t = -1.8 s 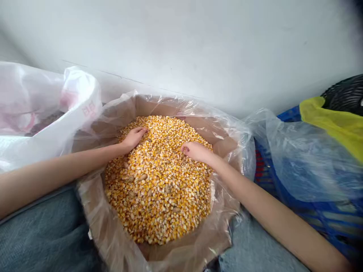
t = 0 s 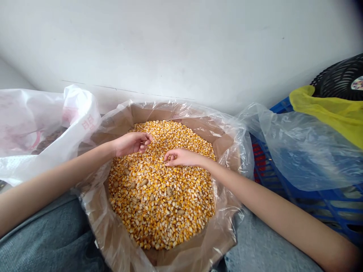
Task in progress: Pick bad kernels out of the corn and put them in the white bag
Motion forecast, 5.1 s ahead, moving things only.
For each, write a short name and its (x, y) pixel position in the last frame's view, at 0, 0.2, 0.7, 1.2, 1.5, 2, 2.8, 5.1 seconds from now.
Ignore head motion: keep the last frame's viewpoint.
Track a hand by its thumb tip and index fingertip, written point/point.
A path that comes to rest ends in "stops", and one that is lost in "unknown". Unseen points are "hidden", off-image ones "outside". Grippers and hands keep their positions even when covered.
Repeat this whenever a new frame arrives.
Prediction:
handful of brownish bad kernels: (172, 157) (172, 158) (173, 156) (185, 145) hidden hidden (183, 138) (185, 145)
left hand: (149, 139)/(153, 142) (154, 178)/(149, 175) (145, 182)/(142, 183) (141, 131)/(153, 141) (149, 138)/(151, 145) (128, 173)/(125, 171) (141, 135)/(144, 140) unknown
right hand: (168, 166)/(165, 163) (168, 168)/(165, 163) (168, 164)/(166, 163) (180, 133)/(180, 144) (177, 154)/(176, 153) (176, 156)/(176, 155) (189, 130)/(184, 133) (179, 136)/(182, 143)

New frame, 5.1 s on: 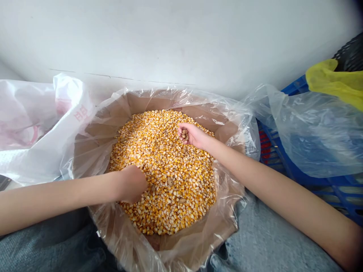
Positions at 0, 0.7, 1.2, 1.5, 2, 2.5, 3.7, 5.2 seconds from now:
right hand: (179, 125)/(182, 132) (183, 149)/(188, 151) (184, 150)/(186, 155) (183, 151)/(186, 155) (183, 153)/(185, 154) (185, 153)/(184, 153) (189, 155)/(186, 154) (176, 130)/(183, 140)

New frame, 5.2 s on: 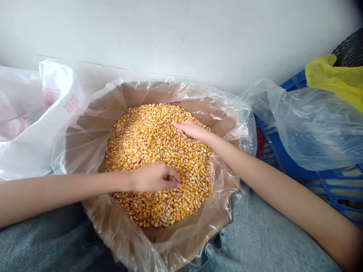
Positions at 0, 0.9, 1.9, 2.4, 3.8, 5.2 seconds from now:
left hand: (178, 185)/(178, 186) (180, 199)/(178, 194) (178, 168)/(183, 176) (168, 194)/(168, 196) (169, 200)/(166, 191) (168, 199)/(166, 191)
right hand: (174, 125)/(181, 134) (190, 151)/(194, 149) (179, 123)/(181, 128) (182, 143)/(188, 143) (203, 150)/(203, 151) (180, 147)/(186, 147)

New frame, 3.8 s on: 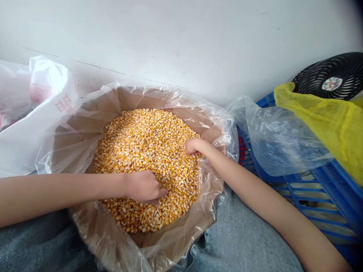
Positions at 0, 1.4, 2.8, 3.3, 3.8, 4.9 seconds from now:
handful of brownish bad kernels: hidden hidden (177, 136) (158, 96) hidden hidden
left hand: (158, 203)/(157, 195) (157, 202)/(156, 195) (37, 86)/(7, 71) (142, 153)/(144, 143) (136, 155)/(140, 144) (157, 145)/(159, 145)
right hand: (192, 155)/(193, 156) (171, 152)/(177, 152) (170, 128)/(171, 131) (155, 82)/(152, 86) (112, 106)/(109, 113) (170, 157)/(169, 155)

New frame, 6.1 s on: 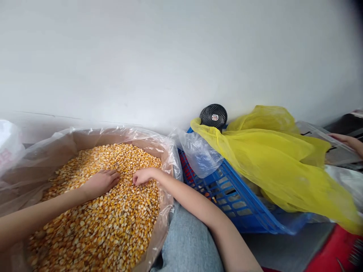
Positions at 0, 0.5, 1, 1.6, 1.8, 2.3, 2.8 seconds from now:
left hand: (120, 179)/(120, 180) (105, 162)/(104, 170) (120, 186)/(121, 186) (108, 170)/(115, 170) (113, 175)/(118, 174) (139, 175)/(140, 177) (139, 181)/(141, 181)
right hand: (139, 186)/(138, 189) (139, 181)/(134, 185) (140, 186)/(139, 186) (141, 187)/(142, 186) (143, 183)/(142, 182) unknown

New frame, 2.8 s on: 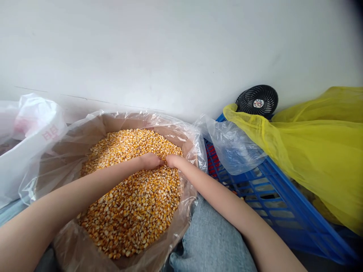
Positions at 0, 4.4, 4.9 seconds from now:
few brownish bad kernels: hidden (166, 142) (165, 155)
right hand: (171, 167)/(168, 166) (163, 134)/(167, 140) (159, 148)/(158, 150)

